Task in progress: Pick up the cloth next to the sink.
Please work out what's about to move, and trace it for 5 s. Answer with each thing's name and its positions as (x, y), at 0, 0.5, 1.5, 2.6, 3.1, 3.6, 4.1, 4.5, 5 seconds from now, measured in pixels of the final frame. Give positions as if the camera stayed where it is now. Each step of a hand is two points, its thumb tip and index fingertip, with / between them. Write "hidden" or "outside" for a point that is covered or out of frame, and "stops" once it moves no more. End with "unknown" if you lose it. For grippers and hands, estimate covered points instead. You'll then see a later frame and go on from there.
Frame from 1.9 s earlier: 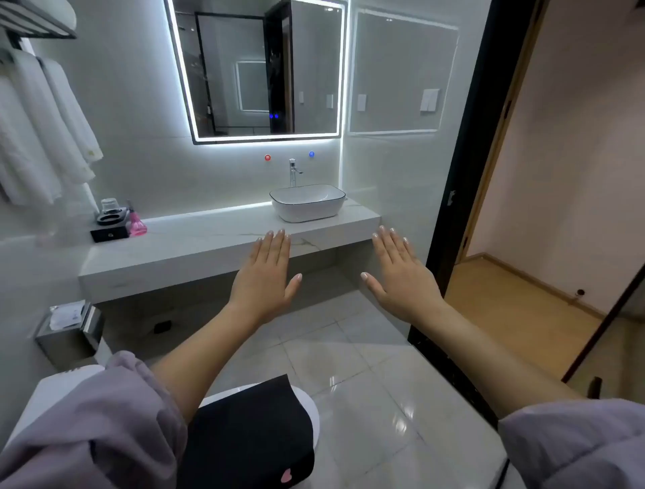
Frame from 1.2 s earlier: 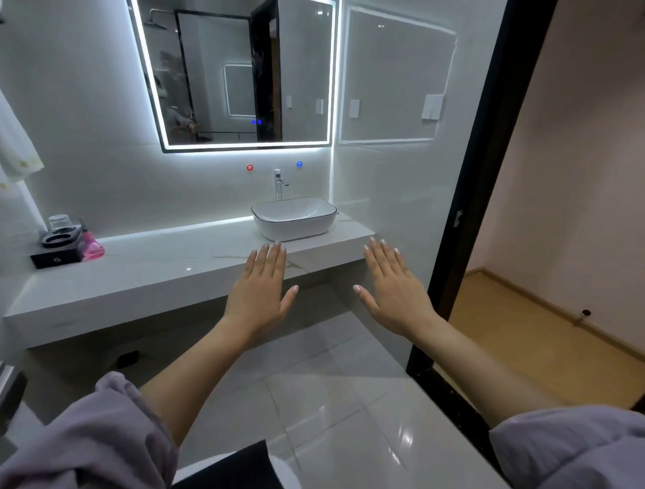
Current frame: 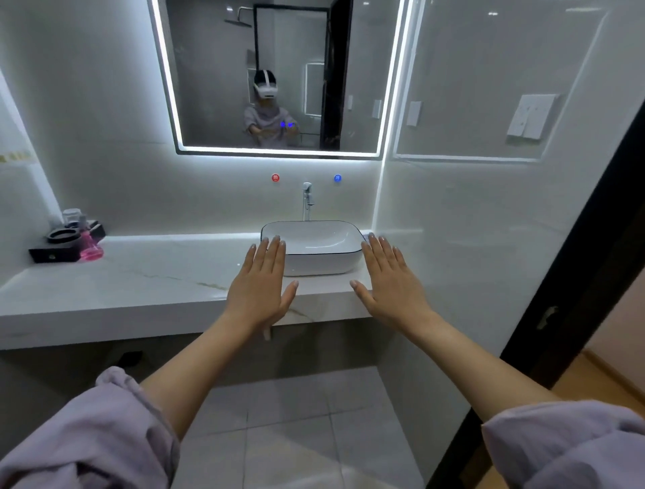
left hand: (297, 276)/(281, 236) (307, 245)/(294, 215) (290, 205)/(283, 187) (319, 192)/(309, 179) (325, 194)/(317, 181) (342, 195)/(335, 184) (356, 208)/(349, 202) (356, 228)/(350, 223) (355, 238)/(351, 238)
right hand: (353, 277)/(367, 236) (350, 248)/(360, 217) (323, 208)/(332, 190) (341, 194)/(345, 181) (345, 199)/(351, 187) (362, 202)/(369, 193) (369, 213)/(376, 207) (367, 231)/(374, 230) (367, 239)/(373, 239)

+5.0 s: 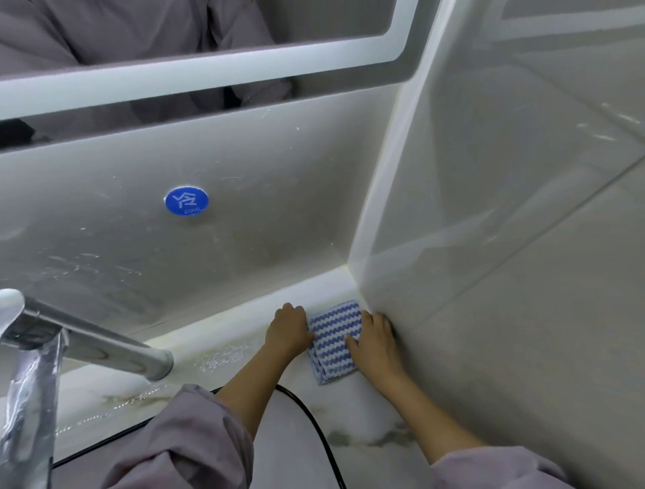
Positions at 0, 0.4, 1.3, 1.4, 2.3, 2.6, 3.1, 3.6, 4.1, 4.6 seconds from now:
blue and white zigzag cloth: (336, 341) (336, 342) (318, 321) (313, 331) outside outside hidden hidden hidden hidden
left hand: (311, 332)/(300, 322) (318, 344)/(305, 336) (284, 313)/(288, 304) (277, 324)/(282, 313) outside outside unknown
right hand: (345, 332)/(361, 313) (344, 335)/(360, 326) (324, 310)/(324, 299) (317, 319)/(317, 305) outside outside unknown

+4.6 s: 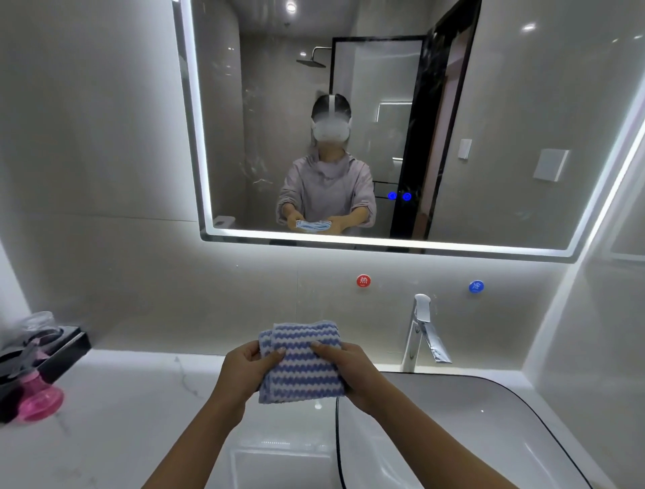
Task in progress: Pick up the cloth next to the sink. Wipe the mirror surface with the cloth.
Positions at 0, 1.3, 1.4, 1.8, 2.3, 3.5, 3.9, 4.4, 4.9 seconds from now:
blue and white zigzag cloth: (300, 362) (192, 308) (194, 304) (247, 247) (313, 184) (280, 155) (277, 166) (266, 220) (257, 176)
left hand: (284, 347)/(280, 342) (180, 293)/(180, 291) (180, 287)/(180, 287) (188, 237)/(186, 228) (230, 193)/(212, 155) (228, 199)/(213, 162) stops
right hand: (308, 345)/(306, 349) (198, 290)/(199, 301) (203, 287)/(202, 298) (262, 237)/(251, 235) (313, 176)/(318, 178) (264, 165)/(277, 144) (258, 179)/(268, 154) (253, 232)/(253, 209) (242, 188)/(244, 164)

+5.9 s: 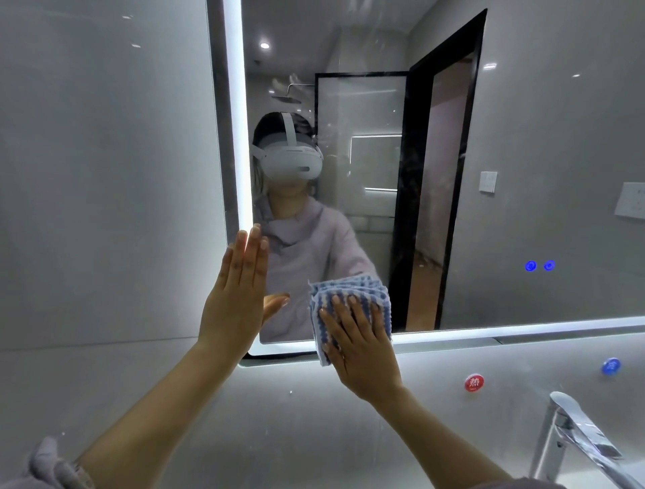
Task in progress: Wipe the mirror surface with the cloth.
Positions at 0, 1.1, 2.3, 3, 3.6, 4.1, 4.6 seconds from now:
blue and white zigzag cloth: (350, 317) (433, 195) (436, 314) (470, 238) (494, 207) (476, 314) (485, 293)
right hand: (329, 339)/(328, 302) (404, 208)/(420, 171) (415, 328)/(424, 293) (443, 250)/(458, 216) (469, 216)/(488, 183) (452, 326)/(469, 293) (461, 303)/(476, 275)

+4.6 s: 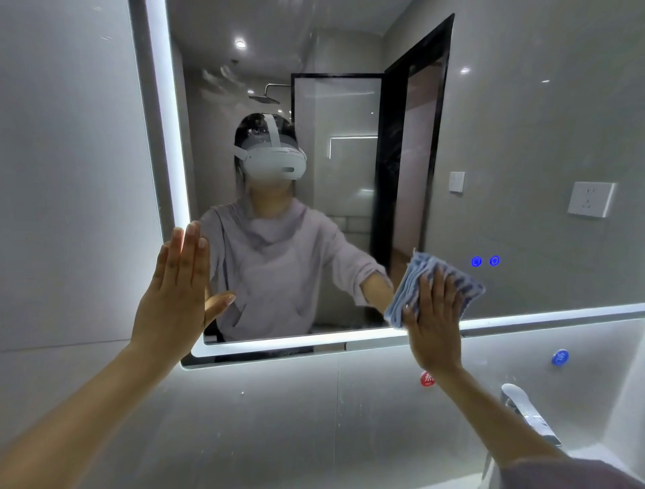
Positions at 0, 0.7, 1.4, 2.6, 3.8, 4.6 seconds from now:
blue and white zigzag cloth: (432, 288) (450, 206) (317, 152) (365, 145) (339, 139) (220, 120)
right hand: (409, 299)/(426, 271) (425, 202)/(456, 184) (269, 168)/(300, 122) (331, 163)/(343, 116) (295, 149)/(329, 105) (188, 148)/(194, 90)

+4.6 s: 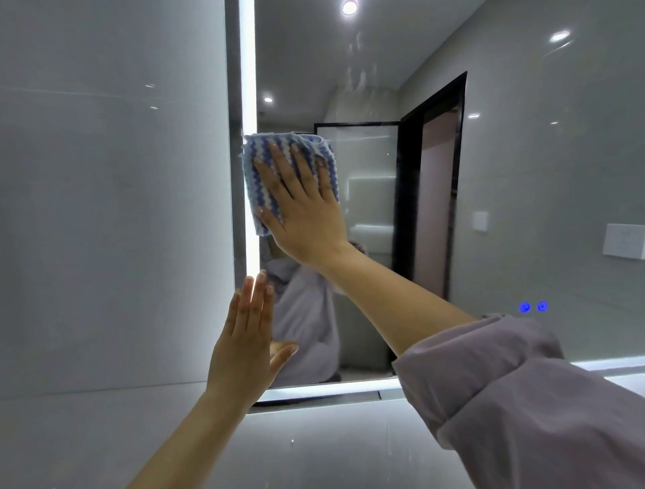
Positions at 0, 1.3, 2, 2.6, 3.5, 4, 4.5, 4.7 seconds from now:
blue and white zigzag cloth: (290, 182) (503, 217) (339, 239) (372, 201) (490, 180) (490, 177) stops
left hand: (303, 335)/(266, 292) (304, 337)/(267, 289) (306, 335)/(270, 290) (304, 337)/(269, 285) (302, 337)/(264, 291) (311, 334)/(270, 277) (320, 252)/(267, 184) (319, 240)/(261, 176)
right hand: (262, 206)/(270, 159) (473, 224)/(497, 196) (303, 260)/(311, 215) (342, 216)/(353, 171) (457, 188)/(479, 153) (456, 185)/(475, 155) (458, 188)/(484, 149) (456, 185)/(481, 150)

